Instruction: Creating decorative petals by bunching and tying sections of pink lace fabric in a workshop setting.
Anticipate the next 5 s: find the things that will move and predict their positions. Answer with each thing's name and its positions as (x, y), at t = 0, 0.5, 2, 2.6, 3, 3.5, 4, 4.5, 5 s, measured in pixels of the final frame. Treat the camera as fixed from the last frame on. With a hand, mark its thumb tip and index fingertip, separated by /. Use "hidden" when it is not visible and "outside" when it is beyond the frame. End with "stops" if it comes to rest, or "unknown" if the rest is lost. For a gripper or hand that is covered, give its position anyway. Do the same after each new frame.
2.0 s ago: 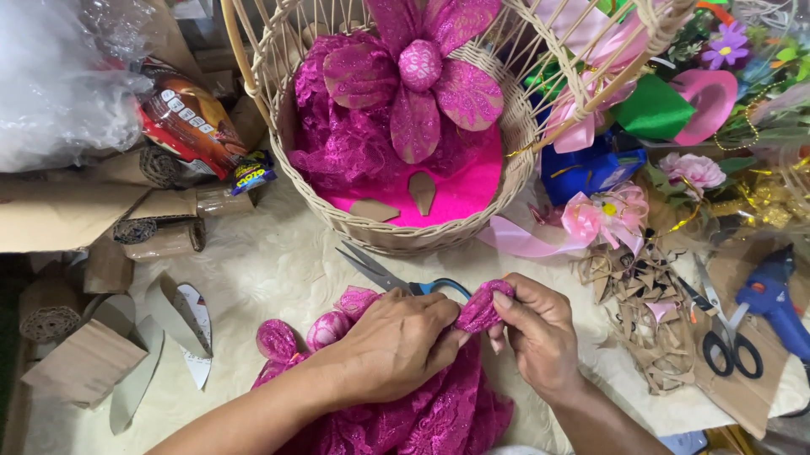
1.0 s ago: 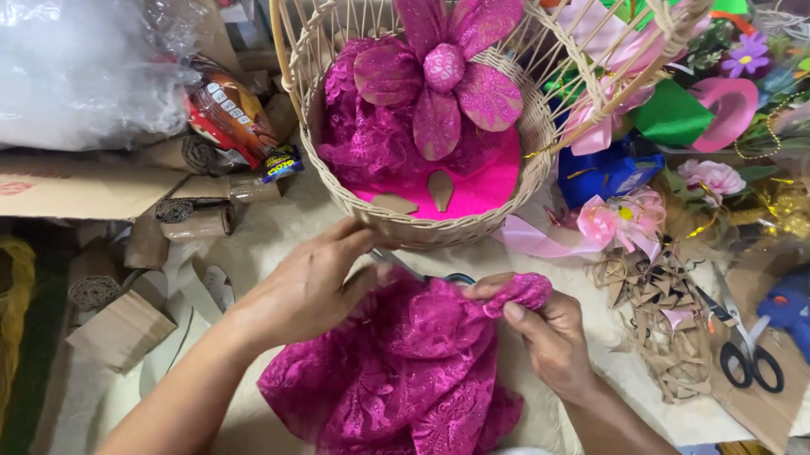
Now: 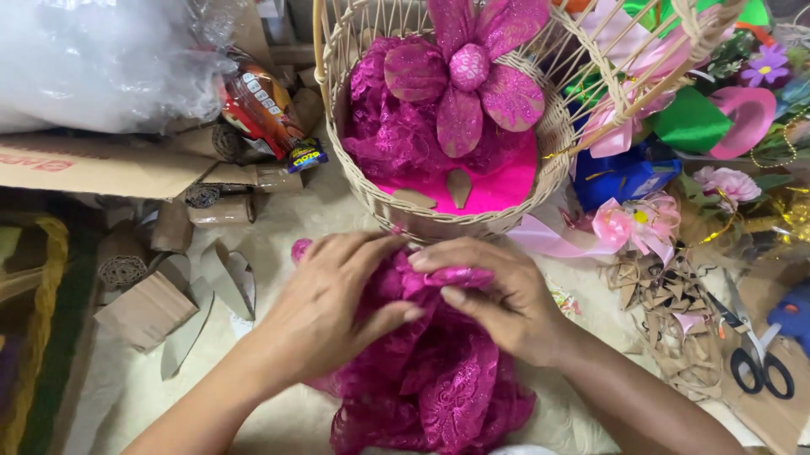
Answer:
pink lace fabric: (418, 354) (412, 329) (415, 340) (415, 324) (423, 329) (419, 327) (421, 338) (426, 325) (408, 331)
left hand: (420, 314)/(404, 239) (361, 260)/(340, 254) (451, 351)/(437, 338) (389, 217)/(377, 229) (404, 274)/(390, 285) (413, 265)/(448, 200) (427, 268)/(455, 233) (425, 251)/(431, 275) (439, 253)/(417, 280)
right hand: (439, 288)/(419, 272) (491, 278)/(487, 264) (506, 252)/(495, 244) (507, 282)/(498, 275) (554, 238)/(539, 238) (529, 253)/(506, 246) (545, 257)/(527, 241) (565, 218)/(540, 248) (490, 301)/(486, 278)

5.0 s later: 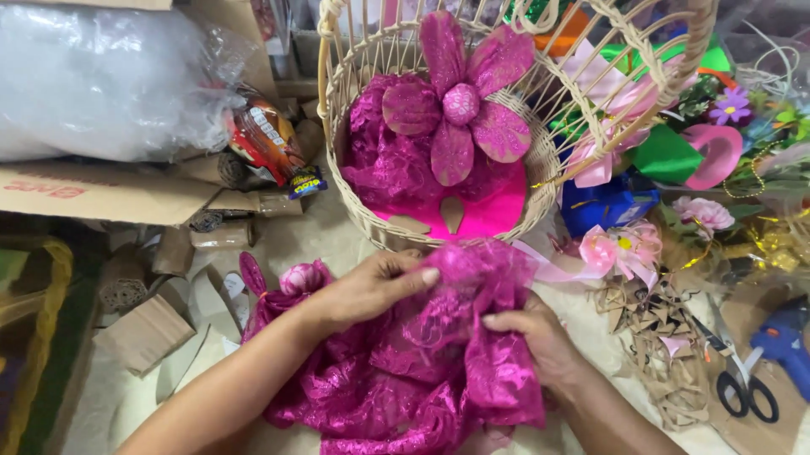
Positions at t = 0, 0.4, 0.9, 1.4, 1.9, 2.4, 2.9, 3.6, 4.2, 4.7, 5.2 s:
pink lace fabric: (405, 354) (411, 349) (394, 366) (389, 366) (388, 354) (380, 354) (379, 348) (387, 364) (393, 359) (393, 364) (386, 369)
small cardboard petal cutout: (452, 212) (452, 212) (452, 212) (452, 212) (453, 210) (462, 234) (465, 243) (435, 210) hidden hidden hidden
left hand: (436, 279)/(414, 304) (406, 235)/(419, 259) (401, 282)/(389, 298) (383, 279)/(393, 297) (392, 305)/(401, 324) (393, 312)/(420, 312) (394, 305)/(414, 315) (403, 321)/(391, 342) (402, 307)/(414, 296) (392, 293)/(402, 283) (393, 283)/(402, 278)
right hand: (485, 325)/(482, 302) (493, 302)/(485, 292) (457, 388)/(436, 352) (512, 369)/(492, 334) (459, 214)/(459, 201) (466, 230)/(470, 217) (482, 235)/(474, 227) (456, 215)/(449, 204) (416, 316)/(394, 311) (416, 324)/(382, 316) (417, 324)/(418, 344)

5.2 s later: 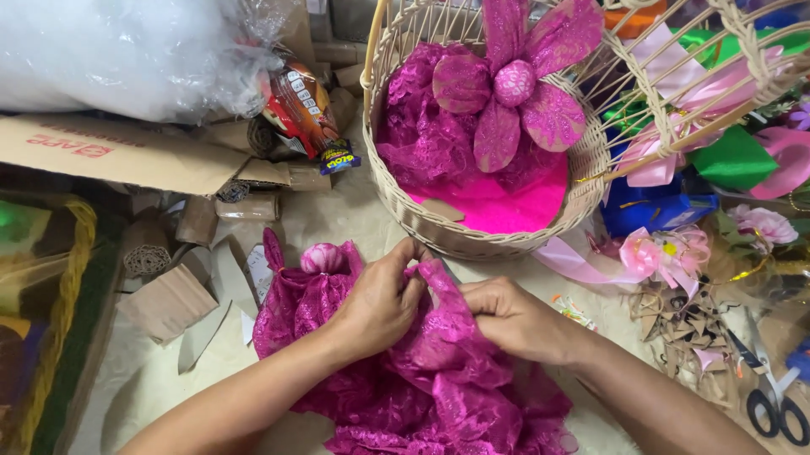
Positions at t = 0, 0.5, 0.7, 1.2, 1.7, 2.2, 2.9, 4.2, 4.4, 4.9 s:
pink lace fabric: (411, 364) (419, 357) (422, 355) (425, 367) (423, 363) (423, 357) (423, 371) (433, 362) (418, 392) (399, 376)
left hand: (421, 275)/(431, 269) (427, 283)/(435, 273) (425, 309)/(429, 243) (463, 336)/(451, 303) (464, 326)/(420, 329) (458, 310)/(429, 322) (464, 322)/(418, 329) (400, 254)/(402, 231) (485, 426)/(538, 253) (459, 372)/(488, 361)
right hand: (448, 321)/(448, 343) (473, 326)/(444, 304) (490, 313)/(472, 289) (476, 315)/(469, 306) (491, 282)/(480, 273) (502, 293)/(490, 282) (484, 311)/(490, 309) (514, 319)/(516, 320) (483, 344)/(479, 333) (526, 300)/(532, 314)

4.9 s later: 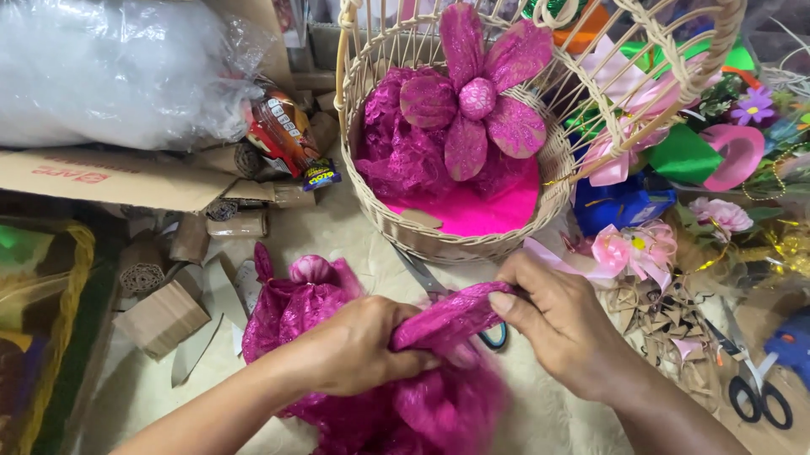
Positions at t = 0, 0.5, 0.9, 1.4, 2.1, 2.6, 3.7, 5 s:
pink lace fabric: (380, 373) (367, 349) (353, 361) (351, 361) (352, 358) (361, 358) (368, 360) (354, 348)
left hand: (436, 366)/(464, 355) (394, 394)/(378, 272) (468, 356)/(493, 266) (465, 321)/(432, 329) (459, 290)/(472, 290) (458, 279)/(461, 292) (446, 255)/(439, 288) (476, 324)/(459, 236)
right hand: (494, 294)/(503, 308) (474, 287)/(485, 288) (449, 303)/(469, 308) (463, 284)/(478, 287) (473, 273)/(467, 276) (486, 261)/(470, 245) (481, 251)/(463, 243) (454, 283)/(459, 275)

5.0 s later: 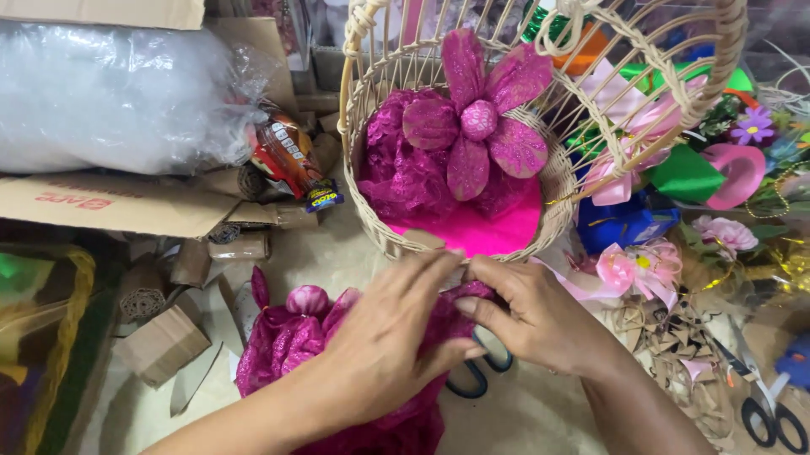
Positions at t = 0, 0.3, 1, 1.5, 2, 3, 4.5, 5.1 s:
left hand: (479, 349)/(460, 258) (466, 329)/(435, 333) (470, 325)/(453, 323) (460, 295)/(488, 302) (461, 300)/(484, 305) (473, 340)/(463, 341) (463, 310)/(473, 342) (462, 309)/(460, 340)
right hand: (455, 304)/(460, 297) (467, 299)/(481, 302) (462, 295)/(463, 299) (476, 274)/(472, 279) (473, 291)/(455, 279) (480, 286)/(476, 274) (469, 294)/(473, 281) (518, 304)/(491, 257)

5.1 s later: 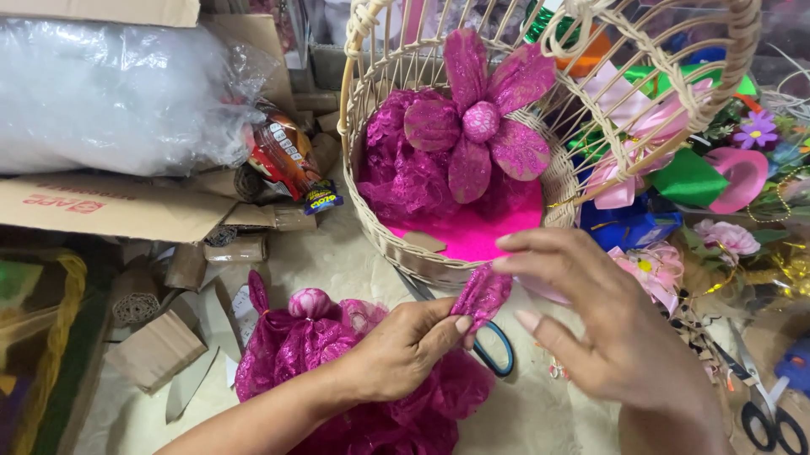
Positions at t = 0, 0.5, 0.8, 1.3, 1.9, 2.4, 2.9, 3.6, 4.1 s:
pink lace fabric: (361, 385) (354, 393) (349, 403) (347, 397) (351, 388) (354, 387) (352, 388) (344, 390) (344, 394)
left hand: (468, 317)/(465, 347) (478, 352)/(472, 376) (470, 376)/(467, 400) (458, 398)/(447, 410) (472, 381)/(459, 396) (461, 353)/(446, 372) (453, 343)/(441, 358) (462, 385)/(433, 393) (459, 363)/(435, 379)
right hand: (527, 313)/(500, 265) (485, 346)/(475, 325) (470, 384)/(466, 359) (458, 407)/(462, 370) (471, 384)/(484, 370) (489, 367)/(476, 306) (464, 344)/(459, 324) (451, 383)/(486, 370) (478, 352)/(489, 350)

